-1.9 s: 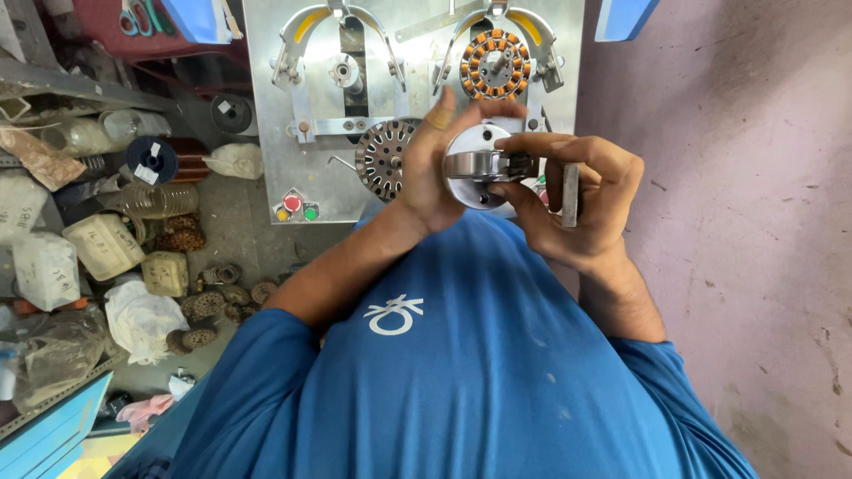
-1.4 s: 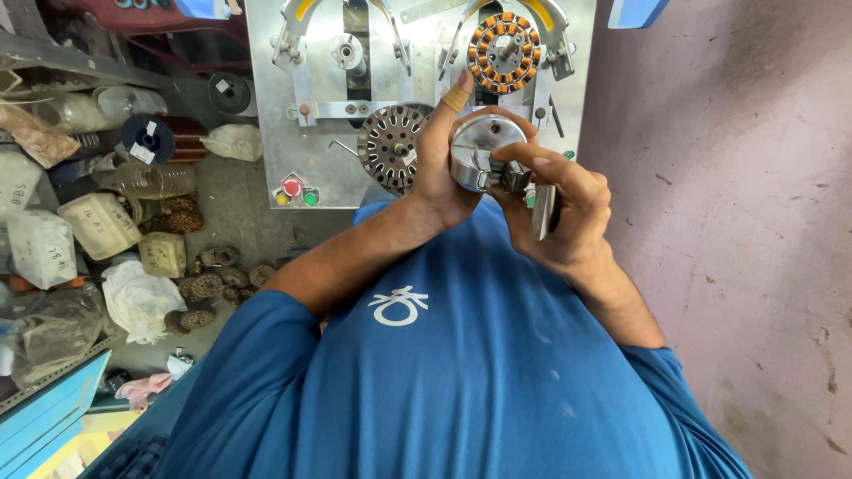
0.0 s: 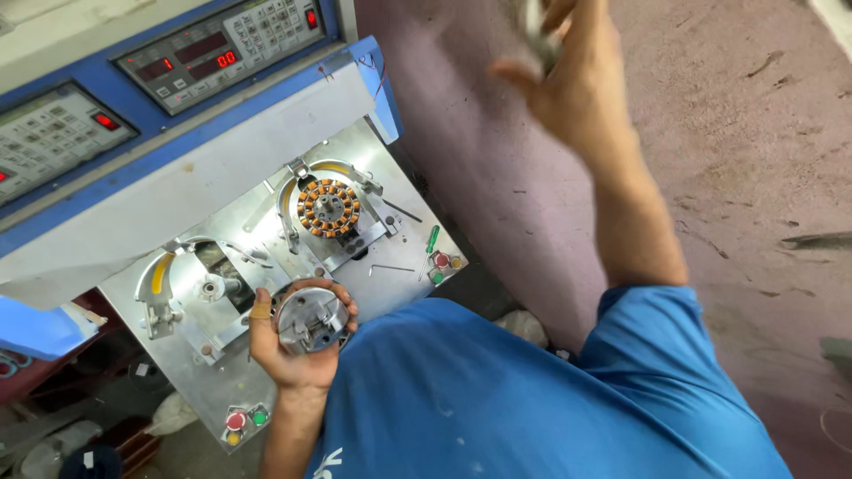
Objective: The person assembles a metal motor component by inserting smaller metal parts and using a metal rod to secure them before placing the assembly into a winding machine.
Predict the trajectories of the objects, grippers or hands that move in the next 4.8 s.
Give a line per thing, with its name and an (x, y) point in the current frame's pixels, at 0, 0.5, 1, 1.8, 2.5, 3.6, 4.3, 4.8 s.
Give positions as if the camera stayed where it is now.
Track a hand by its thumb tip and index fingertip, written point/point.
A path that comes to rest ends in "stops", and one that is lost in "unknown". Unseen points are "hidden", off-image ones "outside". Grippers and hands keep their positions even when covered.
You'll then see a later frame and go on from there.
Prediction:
round steel fixture with clamp block: (310, 321) (308, 364) (242, 378) (271, 338) (278, 328) (277, 361) stops
grey spool with stator core on top: (261, 332) (261, 332) (261, 332) (261, 332) (336, 276) (379, 277) (379, 287) (379, 287)
left hand: (256, 293)/(324, 283) (245, 348)/(313, 325) (169, 389)/(211, 372) (231, 318)/(261, 334) (274, 327)/(266, 315) (203, 311)/(186, 314) (254, 190)/(251, 192) (187, 282)/(186, 299)

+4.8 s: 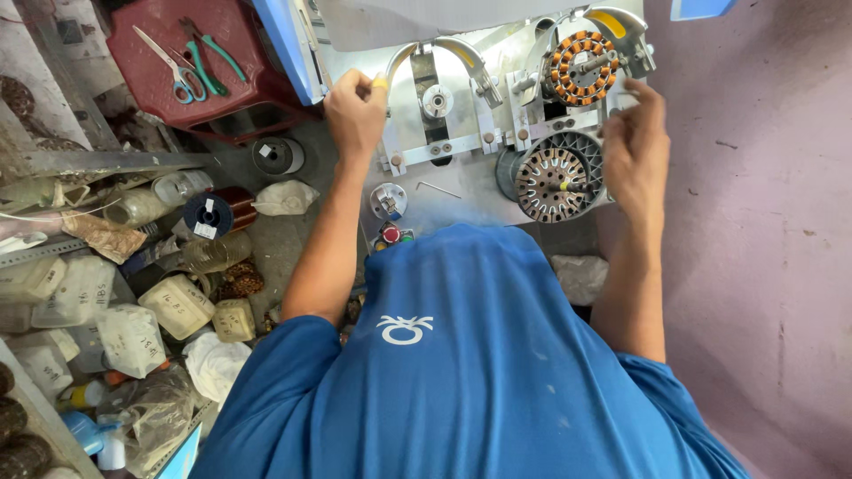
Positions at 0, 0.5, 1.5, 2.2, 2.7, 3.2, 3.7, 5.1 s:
left hand: (380, 77)/(371, 95) (383, 75)/(363, 90) outside outside outside stops
right hand: (621, 126)/(625, 89) (475, 77)/(465, 73) (434, 9)/outside (403, 8)/outside (406, 2)/outside outside outside (416, 5)/outside

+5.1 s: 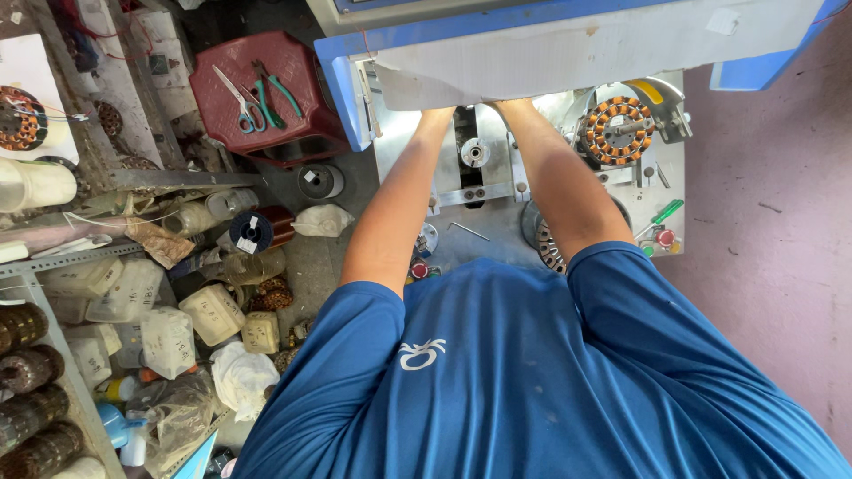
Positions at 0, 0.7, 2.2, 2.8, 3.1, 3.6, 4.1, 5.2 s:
left hand: (467, 64)/(462, 56) (467, 66)/(463, 57) (467, 67)/(462, 59) (466, 68)/(460, 61) (463, 68)/(457, 61) (402, 186)/(399, 182) (405, 194)/(393, 181) (429, 143)/(423, 140)
right hand: (470, 68)/(479, 51) (470, 70)/(477, 54) (471, 74)/(475, 64) (469, 75)/(473, 66) (472, 72)/(475, 65) (504, 110)/(504, 109) (408, 186)/(407, 184) (517, 60)/(518, 60)

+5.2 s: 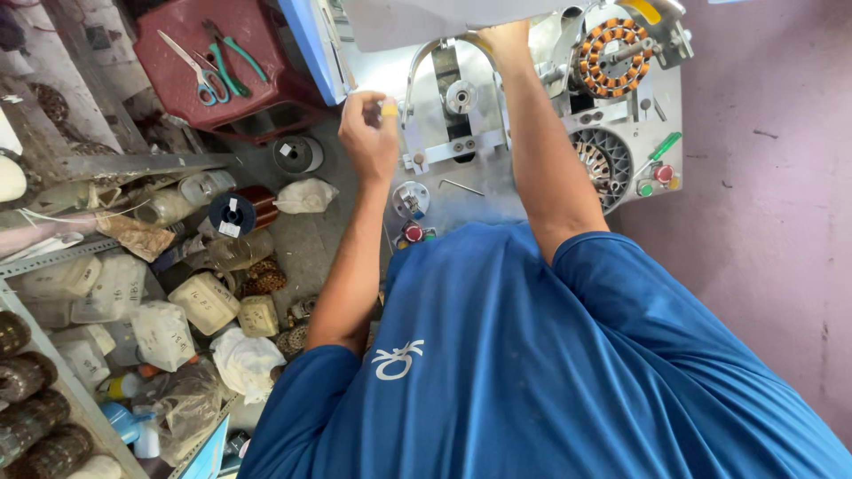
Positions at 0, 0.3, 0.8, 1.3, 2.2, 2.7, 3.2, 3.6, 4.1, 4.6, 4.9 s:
round steel fixture with clamp block: hidden hidden hidden hidden (453, 236) (455, 208) (452, 203) (458, 202) (464, 196) (466, 194) (466, 202)
L-shaped hex key: (462, 186) (462, 186) (462, 186) (462, 186) (462, 186) (457, 182) (585, 214) hidden hidden hidden hidden
left hand: (388, 101)/(381, 98) (431, 5)/outside (436, 21)/(430, 11) (437, 20)/(423, 9) (442, 204)/(466, 221) (436, 190)/(461, 223) (446, 197)/(437, 197) (452, 194)/(446, 197) (475, 209)/(450, 197) (479, 213)/(446, 197) (477, 227)/(441, 181)
right hand: outside outside (467, 4)/outside (485, 9)/(496, 3) (451, 207)/(470, 223) (475, 195)/(482, 191) (584, 219)/(590, 223) (529, 215)/(536, 213) (504, 177)/(517, 150) (520, 184)/(532, 153) (527, 195)/(530, 172)

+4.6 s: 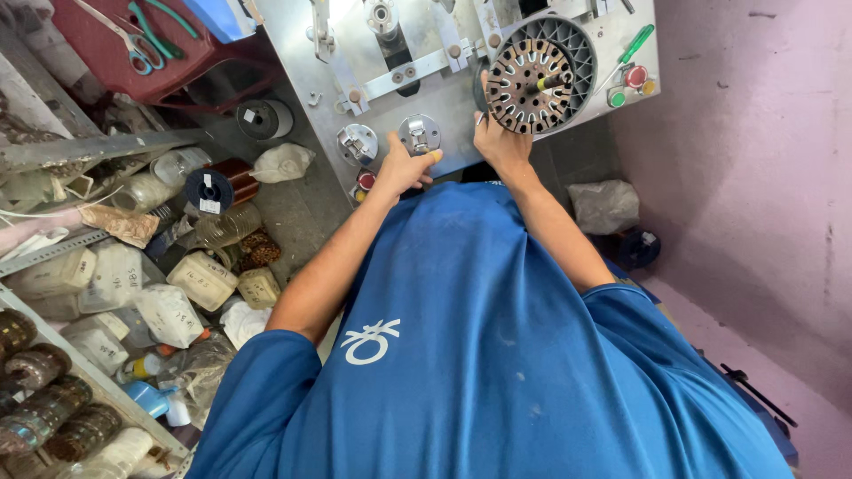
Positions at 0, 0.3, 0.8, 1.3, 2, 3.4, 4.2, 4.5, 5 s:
round steel fixture with clamp block: (419, 134) (418, 143) (403, 151) (403, 151) (404, 152) (404, 157) (400, 153) (406, 142) (409, 134)
L-shaped hex key: hidden hidden hidden hidden (441, 149) (433, 152) (438, 112) (453, 127) (438, 125)
grey spool with stator core on top: (539, 76) (531, 93) (530, 109) (553, 114) (527, 117) stops
left hand: (439, 154)/(403, 141) (437, 169)/(392, 123) (516, 78)/(504, 62) (538, 94)/(523, 85) (411, 179)/(410, 122) (421, 164)/(415, 140) (416, 174)/(408, 129) (428, 154)/(398, 144) (429, 150)/(401, 110)
right hand: (479, 114)/(485, 75) (489, 125)/(488, 98) (491, 134)/(496, 112) (507, 136)/(524, 107) (450, 156)/(440, 145) (438, 161)/(433, 152) (451, 125)/(441, 113) (463, 137)/(449, 125) (448, 136)/(437, 122)

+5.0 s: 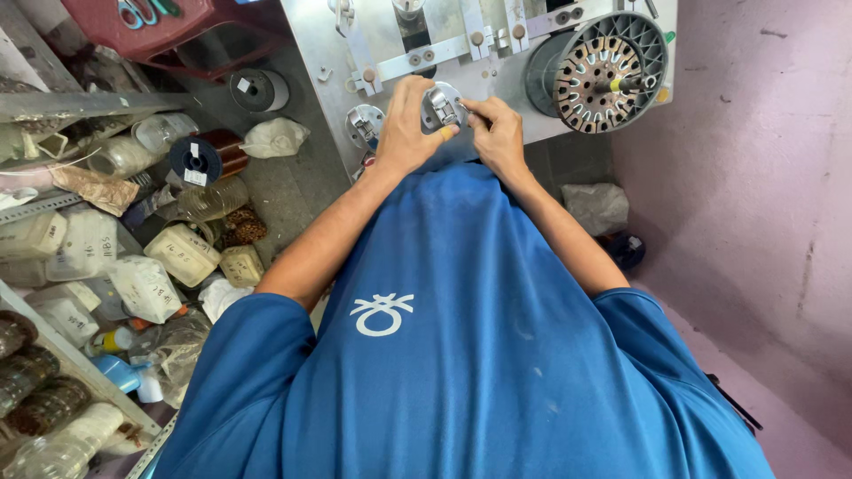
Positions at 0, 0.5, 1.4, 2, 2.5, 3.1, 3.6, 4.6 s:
round steel fixture with clamp block: (443, 108) (448, 109) (443, 110) (443, 117) (441, 120) (452, 102) (455, 100) (460, 100)
L-shaped hex key: (465, 104) (462, 107) (463, 121) (463, 123) (456, 116) (476, 87) (473, 97) (475, 86)
left hand: (456, 129)/(432, 83) (457, 136)/(433, 79) (453, 135)/(420, 84) (456, 142)/(423, 88) (452, 145)/(426, 87) (464, 125)/(440, 87) (474, 124)/(447, 88) (472, 123)/(447, 84)
right hand: (473, 117)/(464, 101) (476, 118)/(463, 103) (457, 125)/(454, 109) (458, 130)/(457, 120) (469, 122)/(457, 112) (475, 96)/(480, 88) (471, 103)/(488, 69) (478, 91)/(483, 83)

